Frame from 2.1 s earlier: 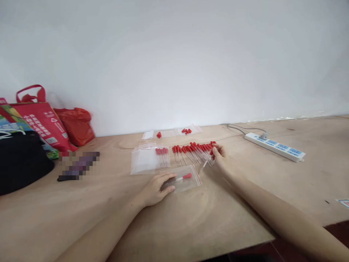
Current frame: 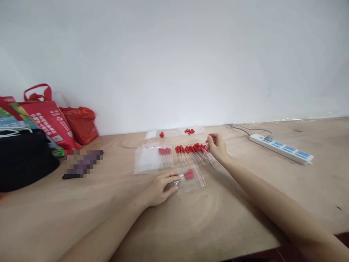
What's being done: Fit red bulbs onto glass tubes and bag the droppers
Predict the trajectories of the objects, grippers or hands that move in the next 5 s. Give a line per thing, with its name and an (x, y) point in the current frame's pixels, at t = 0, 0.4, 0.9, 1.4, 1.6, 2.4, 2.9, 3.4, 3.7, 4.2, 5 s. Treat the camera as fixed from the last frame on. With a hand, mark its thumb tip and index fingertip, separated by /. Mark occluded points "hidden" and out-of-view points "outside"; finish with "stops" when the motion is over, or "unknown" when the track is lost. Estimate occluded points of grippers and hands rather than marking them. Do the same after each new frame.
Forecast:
red-bulb glass dropper: (208, 146) (207, 162) (202, 167) (192, 175) (187, 180) (185, 180) hidden hidden hidden hidden hidden
red-bulb glass dropper: hidden hidden hidden hidden hidden (203, 148) (211, 163) (206, 167) (201, 172) (188, 183) (187, 184)
right hand: (207, 138)/(208, 138) (212, 153)/(214, 153) (206, 160)/(211, 161) (193, 177)/(196, 178) (195, 178)/(198, 184) (204, 148)/(203, 143) (209, 160)/(215, 155) (207, 166)/(211, 164) (203, 173)/(205, 169) (195, 185)/(198, 185) (197, 153)/(198, 150)

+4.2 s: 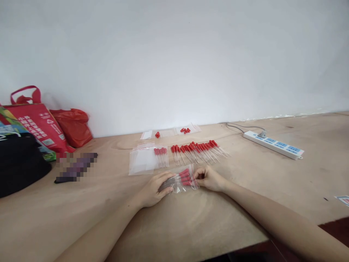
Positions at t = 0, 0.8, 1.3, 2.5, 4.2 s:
red-bulb glass dropper: hidden hidden (198, 151) (204, 162) (183, 177)
left hand: (172, 188)/(177, 176) (172, 189)/(177, 178) (172, 189)/(177, 180) (172, 189)/(178, 178) (175, 194)/(179, 177)
right hand: (190, 184)/(193, 184) (193, 152)/(193, 149) (197, 151)/(200, 139) (201, 160)/(209, 158) (187, 174)/(192, 173)

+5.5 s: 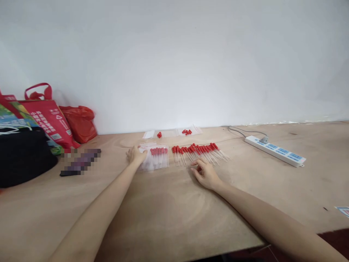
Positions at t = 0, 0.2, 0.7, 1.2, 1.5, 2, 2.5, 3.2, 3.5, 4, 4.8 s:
clear zip bag: hidden (142, 158) (143, 157) (160, 177) (169, 186) (175, 184) (175, 183) (174, 182) (174, 183) (175, 180) (178, 181)
red-bulb glass dropper: hidden hidden hidden hidden (190, 151) (199, 163) (199, 164) (187, 176) (184, 177) (181, 183) (182, 186)
left hand: (148, 152)/(141, 147) (142, 155)/(134, 151) (131, 149)/(132, 149) (160, 159)/(159, 161) (168, 186)/(171, 179) (175, 198)/(179, 181) (173, 195)/(177, 182) (170, 195)/(177, 180) (170, 193)/(176, 180) (168, 193)/(175, 185) (168, 193)/(174, 184)
right hand: (194, 170)/(192, 168) (194, 170)/(192, 170) (186, 158)/(186, 155) (183, 157)/(184, 153) (189, 153)/(191, 143) (197, 160)/(203, 151) (197, 160)/(201, 155) (192, 178)/(193, 174) (189, 178)/(190, 175) (189, 182)/(188, 184) (182, 156)/(181, 150)

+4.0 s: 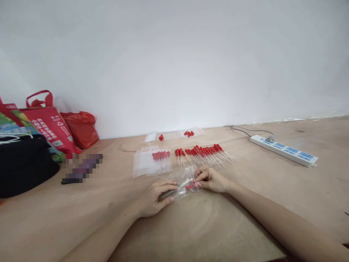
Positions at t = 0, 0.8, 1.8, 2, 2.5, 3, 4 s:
red-bulb glass dropper: hidden hidden (195, 173) (192, 177) (185, 183) (185, 185) (185, 186)
red-bulb glass dropper: hidden hidden hidden hidden hidden (200, 153) (195, 173)
left hand: (173, 199)/(179, 190) (173, 199)/(179, 189) (173, 198)/(178, 182) (173, 198)/(178, 182) (174, 198)/(179, 183) (173, 198)/(171, 195) (173, 199)/(177, 185)
right hand: (194, 187)/(193, 189) (185, 159)/(184, 152) (196, 173)/(198, 171) (195, 179)/(196, 174) (193, 180)/(191, 182) (201, 157)/(201, 152) (200, 163)/(204, 162)

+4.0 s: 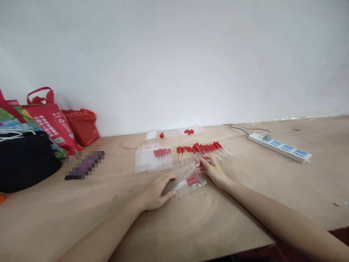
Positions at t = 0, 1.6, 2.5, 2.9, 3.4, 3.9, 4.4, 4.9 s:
red-bulb glass dropper: (196, 168) (185, 177) hidden hidden hidden hidden hidden hidden
red-bulb glass dropper: hidden (196, 147) (195, 165) (189, 170) (184, 175) hidden hidden hidden
red-bulb glass dropper: hidden hidden hidden hidden hidden (186, 151) (205, 160) (203, 162)
right hand: (200, 158)/(204, 158) (198, 150)/(199, 148) (195, 163)/(200, 158) (191, 169)/(193, 166) (196, 160)/(195, 162) (183, 148)/(184, 148) (212, 150)/(213, 148) (207, 154)/(212, 152)

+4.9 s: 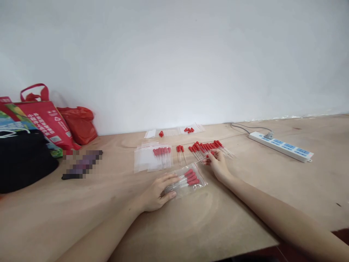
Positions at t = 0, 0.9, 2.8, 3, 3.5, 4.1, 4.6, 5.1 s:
clear zip bag: (187, 180) (185, 180) (152, 163) stops
clear zip bag: hidden hidden (141, 152) (143, 153) (150, 173) (171, 187) (181, 184) (181, 183)
red-bulb glass dropper: (203, 162) (187, 175) hidden hidden hidden hidden hidden hidden
red-bulb glass dropper: hidden hidden hidden hidden hidden (185, 150) (208, 160) (199, 168)
left hand: (174, 194)/(181, 180) (174, 193)/(180, 176) (139, 154)/(135, 154) (135, 151)/(135, 152) (154, 151)/(154, 156) (172, 206)/(180, 190) (185, 200)/(192, 185) (185, 200)/(192, 183)
right hand: (208, 153)/(212, 152) (191, 167)/(193, 173) (194, 172)/(192, 173) (193, 172)/(192, 173) (193, 163)/(190, 159) (187, 153)/(187, 146) (205, 160)/(212, 149) (199, 165)/(203, 163)

